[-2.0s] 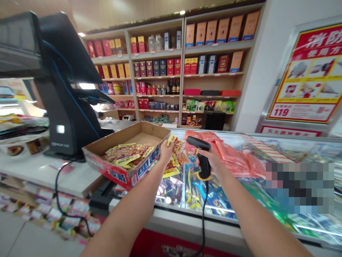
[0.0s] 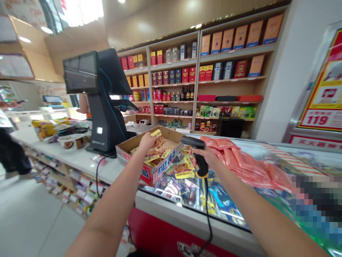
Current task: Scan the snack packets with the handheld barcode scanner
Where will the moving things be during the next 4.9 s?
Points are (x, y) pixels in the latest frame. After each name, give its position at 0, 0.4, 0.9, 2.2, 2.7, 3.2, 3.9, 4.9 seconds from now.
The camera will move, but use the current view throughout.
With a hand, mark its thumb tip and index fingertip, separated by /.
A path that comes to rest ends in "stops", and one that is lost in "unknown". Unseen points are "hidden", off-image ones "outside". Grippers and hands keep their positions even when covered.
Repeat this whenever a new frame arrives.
black handheld barcode scanner: (199, 153) (205, 155) (214, 157) (209, 161) (209, 161) (189, 150) (213, 158) (211, 160)
yellow snack packet: hidden (183, 169) (191, 164) (189, 152) (188, 144) (152, 152) hidden hidden
left hand: (159, 137)/(154, 136) (178, 149)/(178, 144) (189, 166)/(188, 158) (188, 150)/(185, 151) (186, 146)/(183, 147) unknown
right hand: (192, 151)/(192, 152) (199, 153)/(199, 155) (207, 153)/(206, 154) (202, 159)/(203, 159) (202, 158)/(203, 157) (183, 147)/(183, 149) (206, 155)/(207, 157) (204, 156)/(205, 157)

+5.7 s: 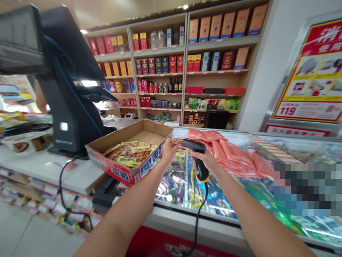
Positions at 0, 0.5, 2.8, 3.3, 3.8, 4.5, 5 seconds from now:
black handheld barcode scanner: (198, 156) (198, 155) (201, 153) (201, 156) (200, 159) (200, 157) (185, 148)
yellow snack packet: hidden hidden (184, 152) (178, 149) (177, 142) (178, 142) (144, 151)
left hand: (177, 145)/(173, 144) (177, 144)/(174, 143) (181, 157)/(178, 149) (178, 153)/(175, 148) (178, 145)/(175, 144) (178, 146)/(177, 145) (145, 129)/(135, 122)
right hand: (191, 153)/(192, 156) (190, 152)/(192, 156) (194, 150)/(195, 153) (193, 151)/(194, 154) (192, 157)/(192, 155) (192, 155)/(193, 157) (177, 145)/(179, 147)

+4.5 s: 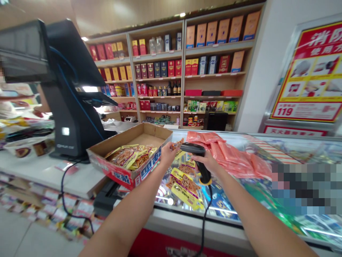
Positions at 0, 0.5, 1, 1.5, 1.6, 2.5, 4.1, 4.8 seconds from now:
black handheld barcode scanner: (199, 159) (184, 150) (198, 156) (203, 159) (203, 160) (200, 165) (175, 150) (201, 157)
yellow snack packet: (177, 145) (144, 154) hidden hidden hidden hidden hidden hidden
yellow snack packet: (185, 188) (185, 188) (186, 188) (187, 161) (184, 159) (176, 158) (141, 152) hidden
left hand: (177, 148)/(176, 147) (145, 133)/(135, 126) (180, 186)/(187, 171) (187, 164)/(184, 157) (184, 157)/(181, 153) (178, 153)/(174, 157) (134, 133)/(126, 126) (186, 162)/(180, 158)
right hand: (190, 157)/(192, 159) (175, 148)/(178, 150) (190, 153)/(191, 153) (195, 156)/(197, 156) (195, 156)/(197, 158) (193, 164)/(191, 163) (168, 147)/(170, 149) (193, 154)/(196, 157)

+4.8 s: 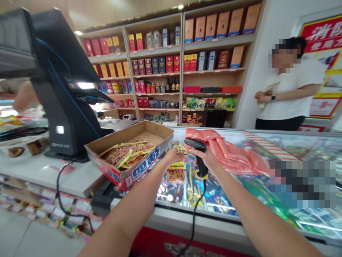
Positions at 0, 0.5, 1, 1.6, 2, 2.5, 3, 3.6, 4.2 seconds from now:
black handheld barcode scanner: (199, 154) (199, 158) (200, 158) (196, 154) (168, 145) (186, 150) (197, 157) stops
yellow snack packet: (180, 150) (173, 142) (172, 141) (172, 136) (135, 133) hidden hidden hidden hidden
yellow snack packet: (176, 172) (176, 172) (176, 172) (176, 172) (176, 172) (176, 172) (179, 159) (175, 148) (175, 146)
left hand: (184, 159)/(179, 156) (176, 143)/(174, 141) (174, 143)/(173, 142) (175, 138)/(172, 140) (136, 133)/(130, 128) (170, 159)/(174, 148) (184, 163)/(179, 156) (179, 146)/(177, 144) (178, 145)/(176, 144)
right hand: (191, 151)/(194, 155) (189, 156)/(193, 157) (190, 154)/(194, 157) (187, 150)/(189, 150) (160, 142)/(162, 144) (179, 146)/(181, 149) (189, 152)/(192, 156) (192, 153)/(193, 156) (192, 153)/(193, 156)

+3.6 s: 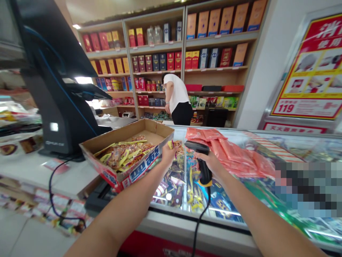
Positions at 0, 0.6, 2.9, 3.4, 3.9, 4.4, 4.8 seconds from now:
black handheld barcode scanner: (201, 158) (202, 159) (284, 158) (237, 161) (222, 157) (208, 153) (211, 154)
pile of pink snack packets: (238, 158) (238, 158) (250, 161) (213, 159) (195, 154) (196, 159) (196, 159)
left hand: (179, 146)/(177, 143) (179, 145)/(176, 143) (244, 159)/(233, 142) (206, 158)/(203, 146) (191, 146)/(181, 143) (188, 149)/(184, 149) (175, 138)/(173, 141)
right hand: (194, 154)/(195, 157) (194, 153)/(195, 157) (272, 151)/(273, 155) (230, 154)/(230, 159) unknown

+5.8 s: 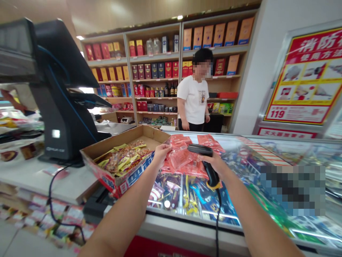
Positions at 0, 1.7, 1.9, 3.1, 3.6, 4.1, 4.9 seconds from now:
black handheld barcode scanner: (206, 161) (192, 152) (198, 154) (199, 166) (185, 150) (185, 150) (198, 157)
pink snack packet: (180, 156) hidden (151, 147) (151, 147) hidden hidden hidden
pink snack packet: hidden hidden (174, 151) (171, 150) (161, 134) (156, 138) (149, 144)
left hand: (174, 147)/(171, 149) (163, 139)/(161, 139) (174, 150)/(167, 150) (166, 147)/(167, 151) (153, 128)/(154, 131) unknown
right hand: (197, 158)/(197, 157) (185, 148)/(186, 150) (191, 149)/(192, 151) (191, 166)/(191, 163) (176, 147)/(179, 148) (177, 146)/(179, 147) (190, 153)/(193, 155)

